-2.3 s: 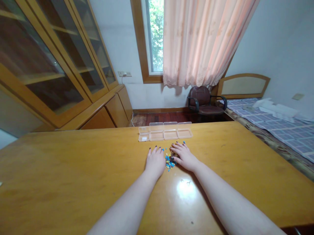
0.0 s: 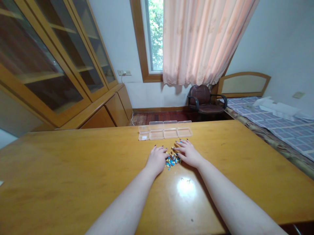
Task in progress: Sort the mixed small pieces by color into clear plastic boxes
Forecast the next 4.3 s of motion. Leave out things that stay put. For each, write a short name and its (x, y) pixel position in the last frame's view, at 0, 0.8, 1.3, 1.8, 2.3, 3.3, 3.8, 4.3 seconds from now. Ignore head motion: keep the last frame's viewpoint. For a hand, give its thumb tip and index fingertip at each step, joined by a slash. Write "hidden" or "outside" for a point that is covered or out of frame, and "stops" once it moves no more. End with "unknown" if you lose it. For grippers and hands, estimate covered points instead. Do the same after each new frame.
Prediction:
left hand: (166, 157)/(171, 156) (165, 157)/(169, 149) (167, 158)/(171, 150) (168, 159)/(174, 156) (167, 157)/(173, 157) (167, 157)/(172, 156) (167, 157)/(171, 157) (165, 157)/(170, 152)

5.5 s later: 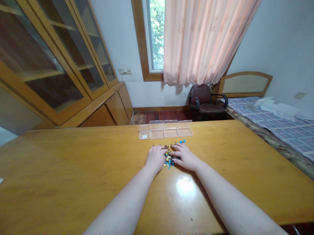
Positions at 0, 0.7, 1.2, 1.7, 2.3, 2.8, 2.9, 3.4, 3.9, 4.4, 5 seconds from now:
left hand: (164, 154)/(169, 150) (166, 157)/(170, 150) (169, 156)/(170, 146) (161, 152)/(164, 149) (164, 157)/(166, 157) (164, 156)/(168, 152) (164, 156)/(169, 151) (167, 158)/(170, 157) (166, 156)/(166, 147) (169, 158)/(168, 148) (185, 179)/(187, 163)
right hand: (173, 160)/(169, 154) (176, 152)/(173, 150) (177, 150)/(175, 148) (170, 164)/(166, 155) (173, 158)/(170, 155) (172, 159)/(170, 154) (172, 159)/(170, 155) (174, 156)/(171, 149) (173, 157)/(171, 148) (178, 148)/(179, 143) (182, 143)/(179, 147)

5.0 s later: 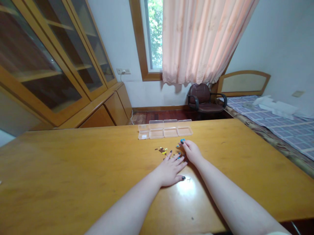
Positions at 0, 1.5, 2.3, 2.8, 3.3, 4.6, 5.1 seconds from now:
pile of small mixed-color pieces: (173, 159) (171, 161) (168, 161) stops
left hand: (186, 178)/(187, 163) (169, 158)/(171, 148) (164, 154)/(169, 155) (163, 153)/(167, 153) (165, 154)/(170, 152) (163, 154)/(166, 154) (165, 156)/(169, 155)
right hand: (182, 142)/(179, 146) (177, 157)/(173, 158) (177, 153)/(175, 151) (174, 159)/(170, 153) (174, 155)/(172, 150) (171, 163)/(167, 154) (171, 161)/(168, 152)

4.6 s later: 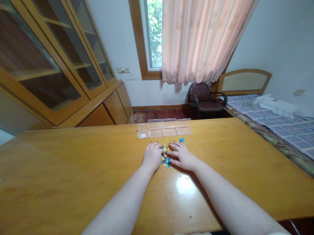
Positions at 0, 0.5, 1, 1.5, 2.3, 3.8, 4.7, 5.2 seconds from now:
right hand: (170, 162)/(166, 154) (170, 160)/(167, 151) (170, 161)/(167, 152) (169, 164)/(165, 156) (172, 155)/(170, 150) (171, 158)/(169, 149) (171, 159)/(168, 153) (173, 154)/(172, 147)

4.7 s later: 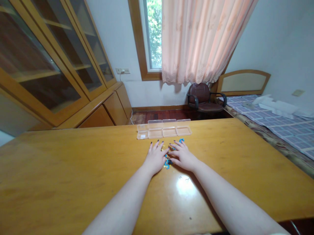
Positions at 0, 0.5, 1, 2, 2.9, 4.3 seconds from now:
left hand: (164, 156)/(168, 149) (163, 155)/(168, 156) (163, 154)/(167, 154) (165, 157)/(170, 160) (163, 156)/(168, 153) (166, 159)/(170, 162)
right hand: (171, 160)/(168, 154) (173, 154)/(172, 148) (173, 161)/(170, 160) (174, 156)/(170, 154) (174, 160)/(174, 161) (176, 153)/(173, 150)

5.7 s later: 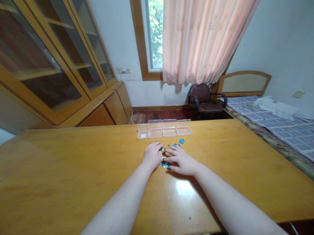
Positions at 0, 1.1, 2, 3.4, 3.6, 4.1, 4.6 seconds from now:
pile of small mixed-color pieces: (164, 162) (166, 157) (169, 156) stops
left hand: (159, 151)/(163, 146) (162, 150)/(164, 144) (162, 153)/(168, 151) (165, 156)/(172, 154) (164, 156)/(170, 152) (164, 155)/(169, 152) (165, 157)/(172, 151)
right hand: (169, 170)/(162, 161) (168, 166)/(165, 153) (174, 157)/(170, 153) (176, 154)/(172, 154) (176, 154)/(174, 157) (176, 155)/(176, 160) (176, 154)/(173, 155)

